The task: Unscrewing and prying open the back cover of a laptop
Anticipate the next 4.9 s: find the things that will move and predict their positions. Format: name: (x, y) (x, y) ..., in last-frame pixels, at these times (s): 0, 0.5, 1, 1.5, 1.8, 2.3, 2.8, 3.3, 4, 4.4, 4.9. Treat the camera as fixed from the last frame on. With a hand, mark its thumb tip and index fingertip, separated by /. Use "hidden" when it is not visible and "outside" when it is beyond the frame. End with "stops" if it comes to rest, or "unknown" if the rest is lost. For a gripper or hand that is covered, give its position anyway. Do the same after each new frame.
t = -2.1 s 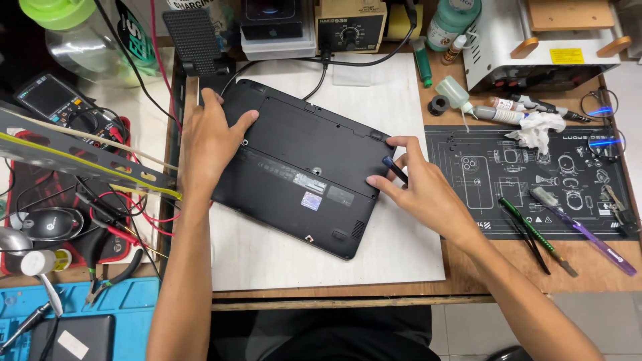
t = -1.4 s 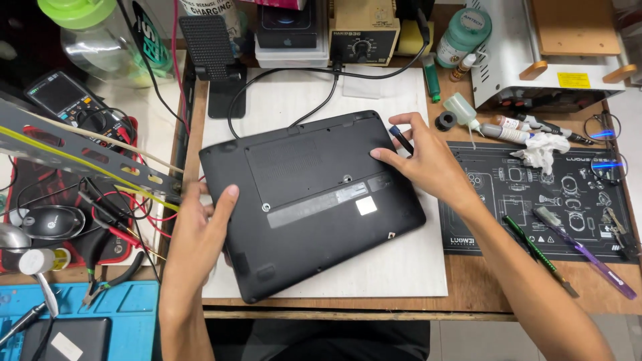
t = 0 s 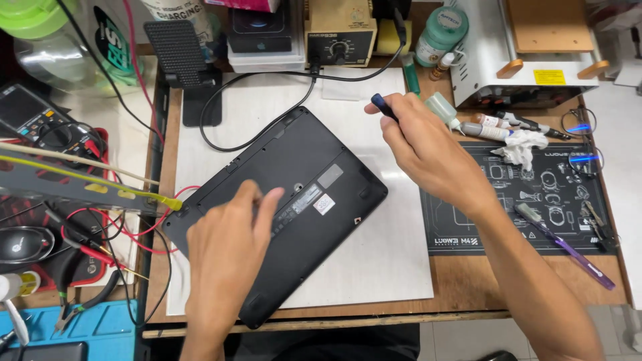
blue and black precision screwdriver: (389, 112) (462, 152) (437, 162) (422, 157) (425, 154) (423, 154) (430, 153) (434, 152) (555, 121) (613, 130) (405, 233)
left hand: (277, 193)/(255, 216) (426, 174)/(438, 163) (419, 177)/(426, 180) (422, 181)/(449, 148) (420, 170)/(438, 159) (425, 173)/(428, 170) (431, 176)/(409, 169) (406, 197)/(428, 144) (421, 166)/(415, 168) (434, 156)/(436, 145) (281, 132)/(265, 130)
right hand: (389, 119)/(369, 114) (462, 150)/(514, 130) (427, 168)/(477, 143) (435, 154)/(443, 141) (441, 149)/(456, 130) (442, 145)/(447, 135) (421, 165)/(457, 133) (437, 154)/(460, 130) (551, 119)/(632, 108) (607, 123)/outside (384, 239)/(381, 234)

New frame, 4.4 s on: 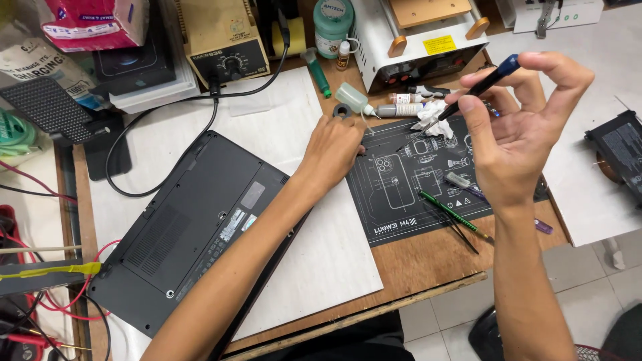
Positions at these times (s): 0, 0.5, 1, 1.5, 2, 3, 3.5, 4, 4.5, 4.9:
black laptop: (201, 246) (204, 247) (211, 245) (212, 233) (247, 238) (209, 203) (202, 206) (209, 204) stops
blue and black precision screwdriver: (467, 97) (332, 235) (303, 252) (312, 236) (311, 164) (216, 118) (203, 122) (127, 238) (157, 262) (120, 274)
left hand: (360, 145)/(359, 134) (191, 163)/(174, 165) (179, 173)/(174, 185) (160, 173)/(177, 177) (171, 260)/(184, 261) (169, 261)/(186, 273) (166, 264)/(185, 282) (109, 240)/(137, 237) (131, 277)/(166, 256) (114, 284)/(174, 279)
right hand: (466, 90)/(523, 68) (312, 247)/(311, 241) (277, 263)/(284, 268) (278, 246)/(295, 243) (284, 180)/(293, 153) (198, 150)/(222, 132) (191, 139)/(218, 124) (149, 238)/(124, 209) (170, 269)/(155, 257) (126, 277)/(101, 275)

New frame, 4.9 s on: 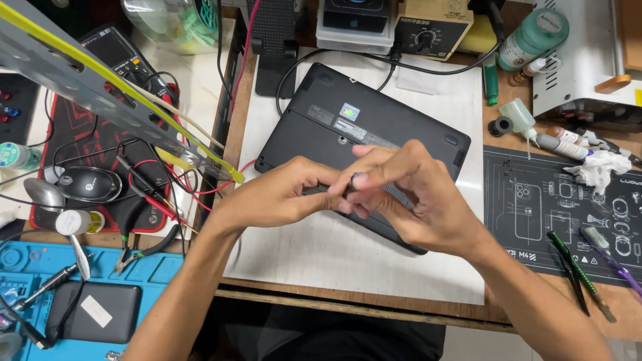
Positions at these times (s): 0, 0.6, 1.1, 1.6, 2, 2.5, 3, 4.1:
blue and black precision screwdriver: (350, 188) (356, 179) (355, 172) (363, 187) (352, 185) (409, 146) (436, 154) (542, 141)
left hand: (349, 194)/(363, 213) (363, 202)/(350, 187) (354, 198)/(360, 198) (355, 196)/(356, 195) (368, 207)/(343, 193) (349, 193)/(340, 197) (400, 153)/(403, 152) (438, 145)/(447, 151)
right hand: (360, 193)/(366, 182) (348, 205)/(372, 176) (369, 170)/(373, 153) (357, 209)/(382, 179) (356, 200)/(369, 177) (412, 150)/(457, 118) (411, 156)/(420, 144) (536, 150)/(538, 121)

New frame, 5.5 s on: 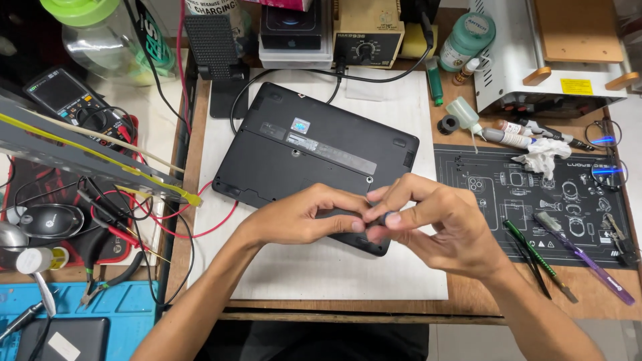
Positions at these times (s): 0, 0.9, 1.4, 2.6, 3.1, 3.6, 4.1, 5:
blue and black precision screwdriver: (377, 220) (373, 215) (372, 221) (415, 190) (414, 189) (463, 174) (490, 167) (403, 258)
left hand: (364, 227)/(378, 234) (371, 223)/(377, 232) (386, 238)/(382, 222) (345, 215)/(353, 221) (353, 228)/(352, 228) (429, 170)/(431, 171) (457, 167)/(465, 163) (364, 151)/(347, 116)
right hand: (377, 238)/(392, 223) (393, 215)/(393, 213) (370, 243)/(397, 217) (420, 196)/(459, 171) (419, 195)/(463, 173) (436, 178)/(446, 170) (476, 171)/(480, 169) (365, 267)/(378, 213)

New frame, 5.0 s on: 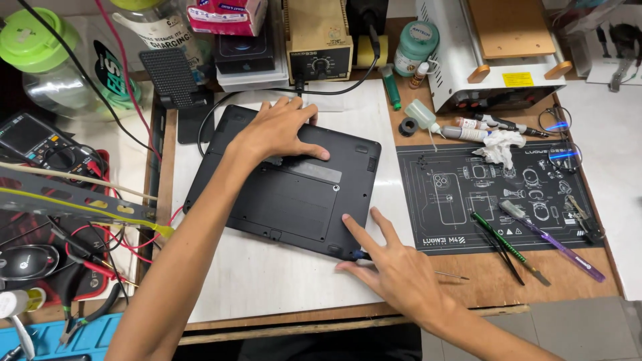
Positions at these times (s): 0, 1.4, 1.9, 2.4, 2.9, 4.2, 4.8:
black laptop: (284, 182) (267, 232) (250, 242) (252, 234) stops
blue and black precision screwdriver: (373, 259) (386, 195) (360, 191) (362, 186) (408, 147) (375, 154) (366, 151)
left hand: (328, 159)/(310, 127) (278, 173)/(241, 169) (253, 178)/(220, 184) (260, 170)/(226, 170) (334, 165)/(335, 156) (386, 190)/(370, 161) (373, 165)/(354, 163)
right hand: (338, 272)/(346, 217) (362, 234)/(362, 167) (338, 236)/(334, 178) (340, 228)/(338, 169) (399, 151)/(401, 131) (370, 163)/(397, 141) (358, 168)/(373, 134)

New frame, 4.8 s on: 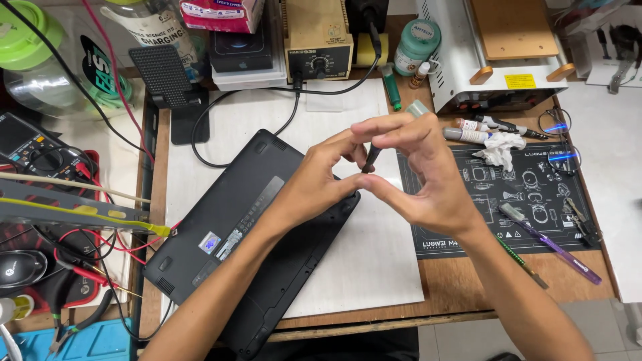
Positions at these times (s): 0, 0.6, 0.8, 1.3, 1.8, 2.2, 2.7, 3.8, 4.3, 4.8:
black laptop: (252, 242) (252, 242) (252, 242) (252, 242) (252, 242) (252, 242) (253, 243) (320, 242) (325, 228) (328, 229)
blue and black precision screwdriver: (370, 159) (380, 152) (391, 144) (394, 163) (445, 145) (443, 148) (360, 227) (322, 148) (290, 155) (278, 136)
left hand: (376, 173)/(356, 171) (349, 200)/(349, 184) (352, 195)/(351, 193) (370, 165)/(375, 165) (406, 163)/(413, 160) (390, 169)/(399, 162) (253, 171)/(235, 157) (271, 254)/(237, 240) (277, 284)/(241, 277) (265, 289)/(234, 283)
right hand: (363, 177)/(380, 144) (383, 153)/(401, 119) (397, 140)/(428, 107) (373, 172)/(379, 157) (432, 155)/(435, 151) (431, 155)/(430, 149) (342, 235)/(350, 245) (295, 180)/(334, 157) (275, 188)/(303, 157) (272, 145)/(294, 144)

